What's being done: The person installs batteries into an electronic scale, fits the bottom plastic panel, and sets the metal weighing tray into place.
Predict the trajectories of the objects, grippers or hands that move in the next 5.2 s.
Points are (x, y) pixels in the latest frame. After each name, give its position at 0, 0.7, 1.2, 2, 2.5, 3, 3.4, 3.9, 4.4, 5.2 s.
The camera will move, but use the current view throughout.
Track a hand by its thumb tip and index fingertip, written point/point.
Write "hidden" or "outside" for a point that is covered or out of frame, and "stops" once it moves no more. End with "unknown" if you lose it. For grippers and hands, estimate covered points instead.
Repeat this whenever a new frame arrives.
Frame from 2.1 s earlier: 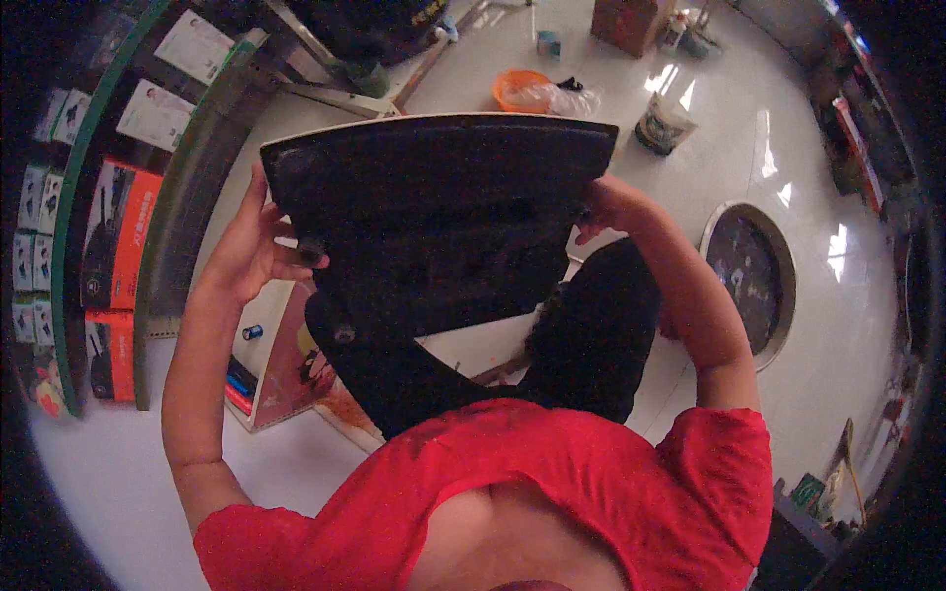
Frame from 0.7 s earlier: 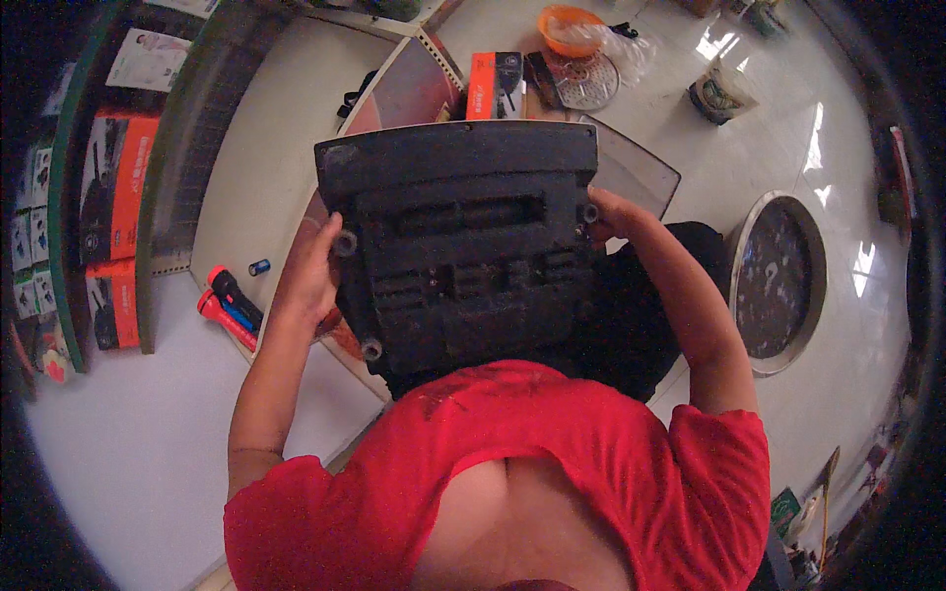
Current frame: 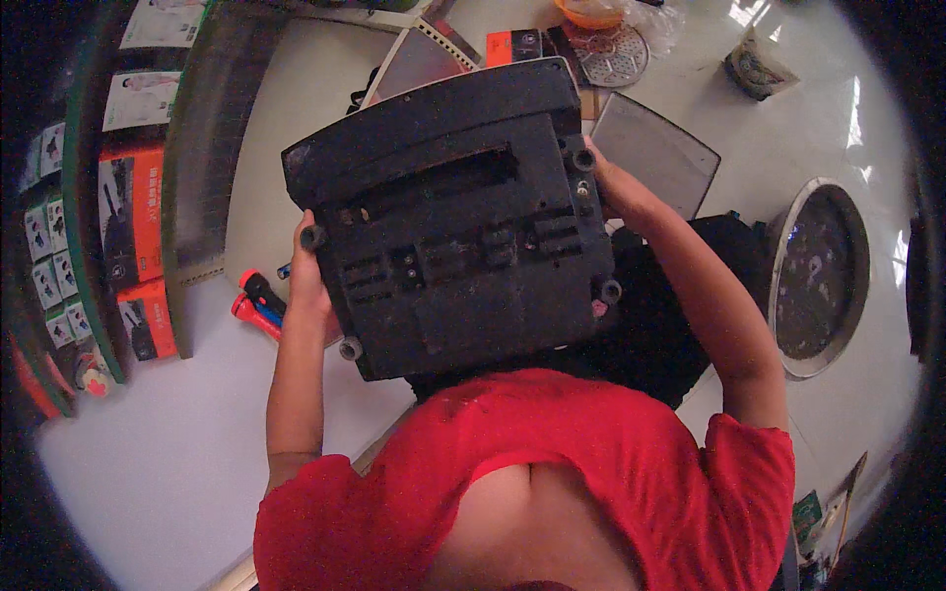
electronic scale: (455, 229) (461, 219) (447, 225) (440, 243) (434, 242) (427, 224) (426, 228) (425, 240) (349, 242) (323, 123)
left hand: (307, 210)/(347, 202) (303, 203)/(341, 199) (285, 212)/(330, 207) (287, 232)/(306, 209) (279, 232)/(297, 212) (267, 223)/(309, 211) (262, 245)/(299, 222) (274, 257)/(302, 243) (244, 277)/(266, 262) (264, 190)/(289, 174)
right hand: (580, 139)/(555, 175) (581, 130)/(558, 169) (575, 134)/(553, 161) (553, 160)/(542, 180) (551, 151)/(537, 173) (558, 135)/(547, 160) (560, 140)/(555, 160) (546, 136)/(537, 162) (422, 120)/(423, 149) (349, 17)/(365, 48)

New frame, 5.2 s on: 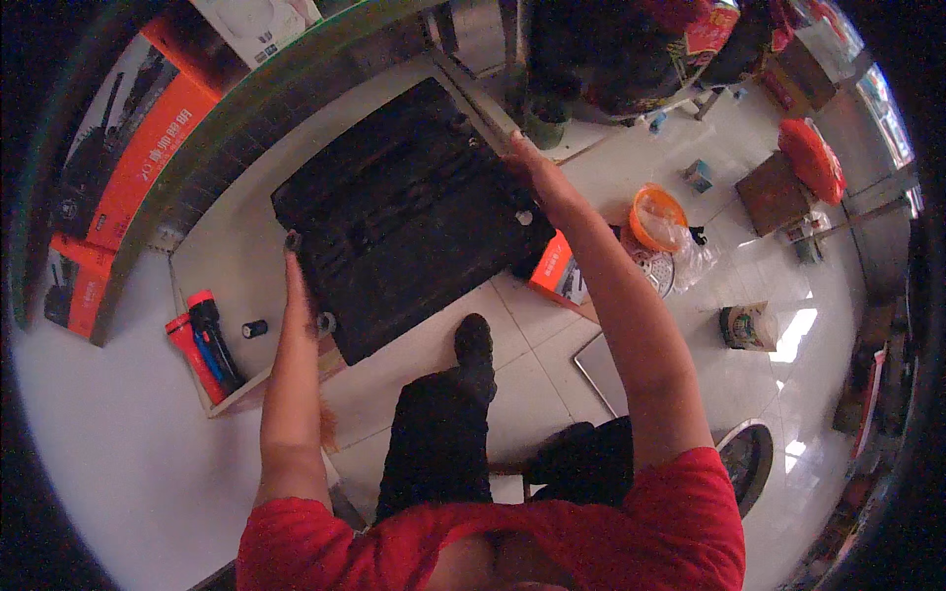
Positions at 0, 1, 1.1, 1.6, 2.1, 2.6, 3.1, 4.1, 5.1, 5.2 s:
small metal spring: hidden hidden hidden hidden (609, 351) (681, 348) (612, 465) (422, 374) (320, 189) (329, 190)
left hand: (290, 238)/(319, 231) (270, 258)/(285, 256) (256, 284)/(258, 276) (571, 376)/(581, 359) (575, 345)/(583, 325) (613, 356)/(620, 334) (599, 490)/(614, 454) (413, 388)/(414, 367) (319, 192)/(319, 187) (326, 196)/(326, 190)
right hand: (516, 133)/(493, 168) (663, 277)/(651, 277) (665, 338)/(660, 339) (610, 360)/(614, 359) (612, 344)/(614, 340) (689, 365)/(689, 336) (640, 465)/(631, 414) (427, 373)/(414, 340) (455, 325)/(447, 319) (455, 325)/(447, 319)

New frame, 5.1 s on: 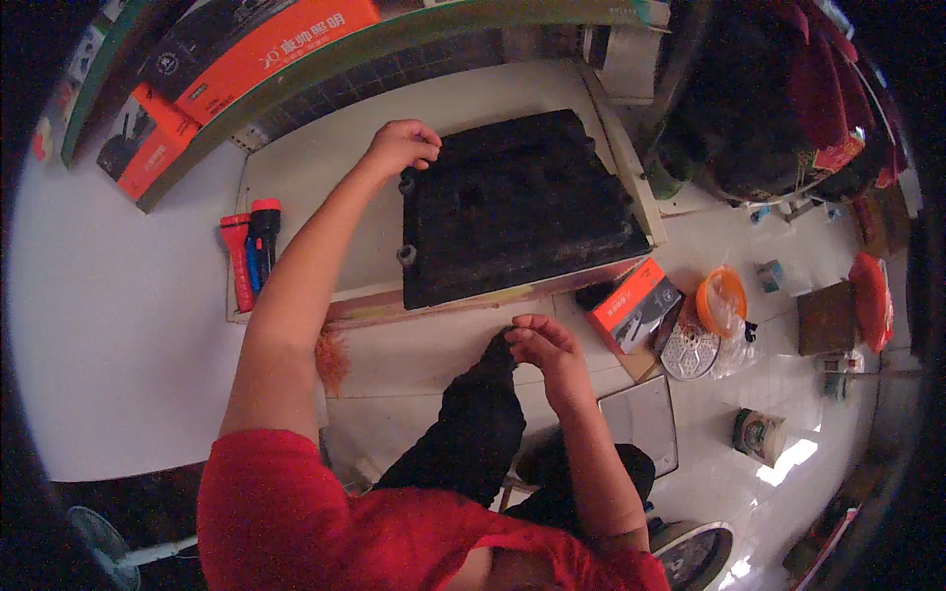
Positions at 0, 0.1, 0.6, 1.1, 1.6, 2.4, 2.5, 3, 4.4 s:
black plastic battery cover: (667, 328) (667, 328) (667, 328) (667, 328) (667, 328) (670, 316) (672, 320) (697, 370) (390, 242)
left hand: (438, 151)/(438, 147) (441, 159)/(443, 153) (444, 177)/(448, 171) (452, 247)/(455, 207) (590, 396)/(613, 351) (588, 417)/(609, 386) (591, 415)/(613, 383) (610, 411)/(633, 392) (352, 252)/(363, 248)
right hand: (527, 332)/(520, 323) (527, 332)/(520, 323) (517, 335)/(511, 326) (516, 410)/(520, 382) (616, 469)/(613, 468) (647, 348)/(660, 349) (649, 349)/(659, 351) (664, 406)/(660, 398) (620, 349)/(566, 332)

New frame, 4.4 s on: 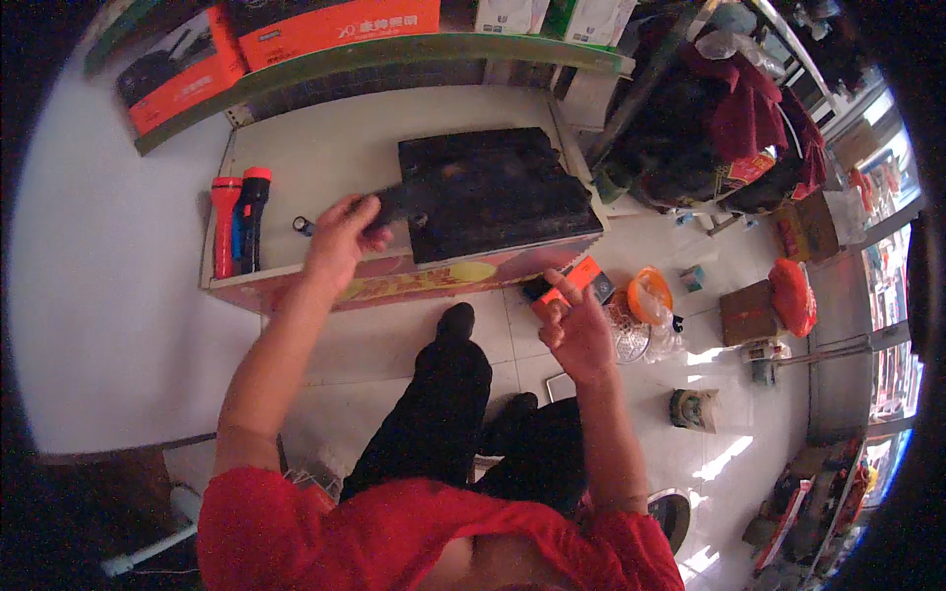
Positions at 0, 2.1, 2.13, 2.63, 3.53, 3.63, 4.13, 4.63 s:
black plastic battery cover: (418, 197) (479, 151) (480, 152) (475, 157) (464, 156) stops
left hand: (376, 205)/(380, 206) (442, 172)/(460, 164) (441, 173)/(459, 164) (423, 171)/(420, 149) (422, 169)/(402, 164) (421, 167)/(406, 166) (423, 159)/(421, 161) (429, 166)/(425, 162)
right hand: (587, 287)/(544, 279) (528, 272)/(520, 274) (527, 273)/(520, 274) (568, 265)/(564, 259) (495, 171)/(504, 159) (494, 168)/(501, 160) (505, 160)/(507, 155) (512, 165)/(513, 158)

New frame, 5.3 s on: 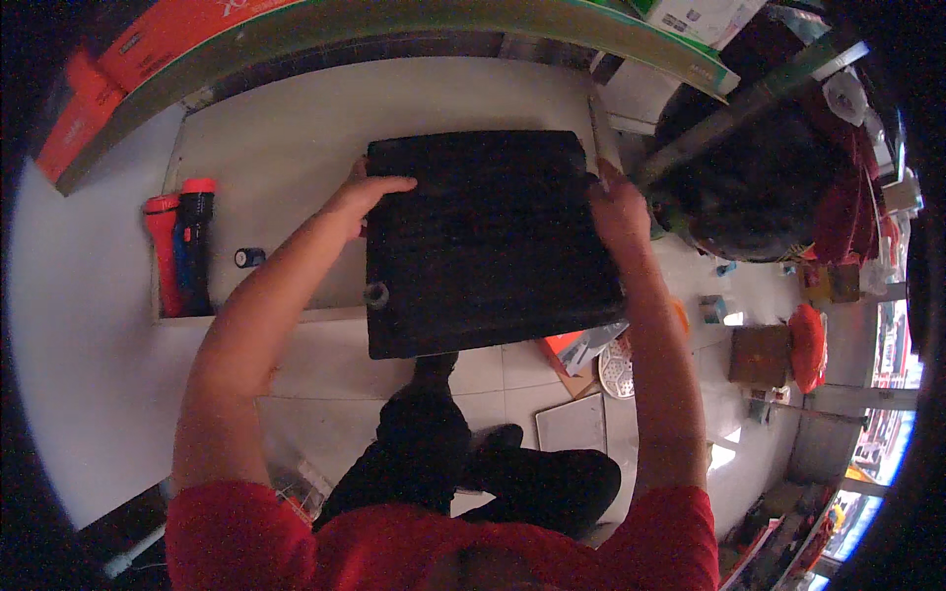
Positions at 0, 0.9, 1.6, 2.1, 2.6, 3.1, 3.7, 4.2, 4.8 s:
electronic scale: (491, 241) (495, 239) (497, 244) (504, 212) (495, 158) (490, 156) (471, 162) (481, 165) (489, 161)
left hand: (411, 185)/(390, 163) (418, 177)/(394, 157) (387, 280)/(391, 223) (357, 243)/(357, 208) (340, 213)/(328, 166) (296, 206)/(277, 157) (301, 181)/(296, 155) (372, 115)/(375, 118) (377, 100)/(378, 106)
right hand: (592, 185)/(599, 165) (603, 206)/(594, 192) (611, 217)/(586, 219) (657, 190)/(623, 184) (644, 151)/(605, 170) (665, 173)/(604, 190) (636, 170)/(589, 209) (606, 132)/(586, 165) (660, 249)/(638, 233)

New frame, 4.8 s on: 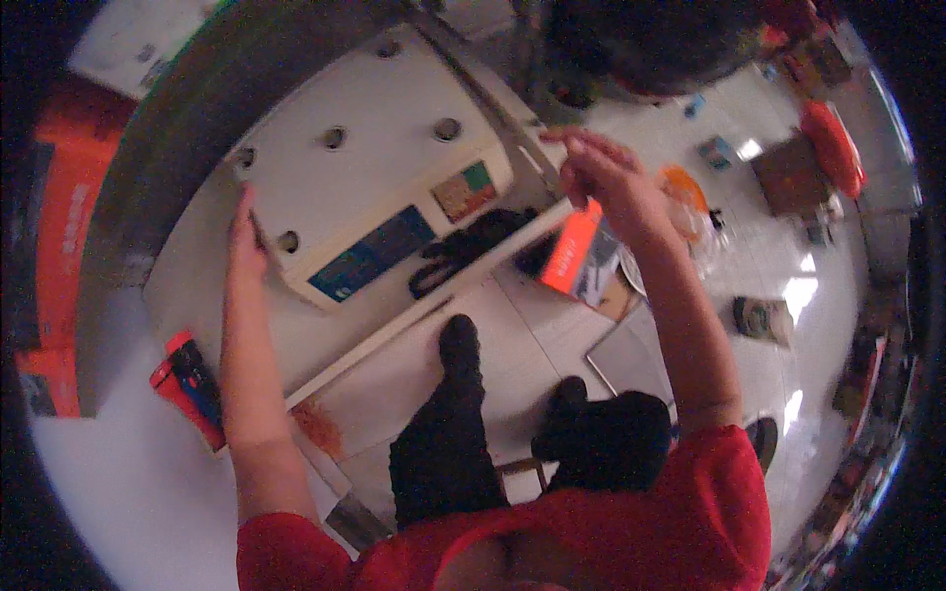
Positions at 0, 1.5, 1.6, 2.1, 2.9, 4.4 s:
metal weighing tray: (631, 359) (625, 362) (641, 370) (698, 391) (636, 585) outside
left hand: (246, 188)/(260, 185) (587, 397)/(599, 363) (600, 401)/(610, 373) (653, 426)/(665, 387) (576, 533)/(558, 484) (305, 588)/(332, 572)
right hand: (573, 140)/(545, 136) (623, 426)/(615, 428) (630, 433)/(624, 438) (700, 394)/(700, 401) (746, 498)/(740, 473) (727, 544)/(712, 540)

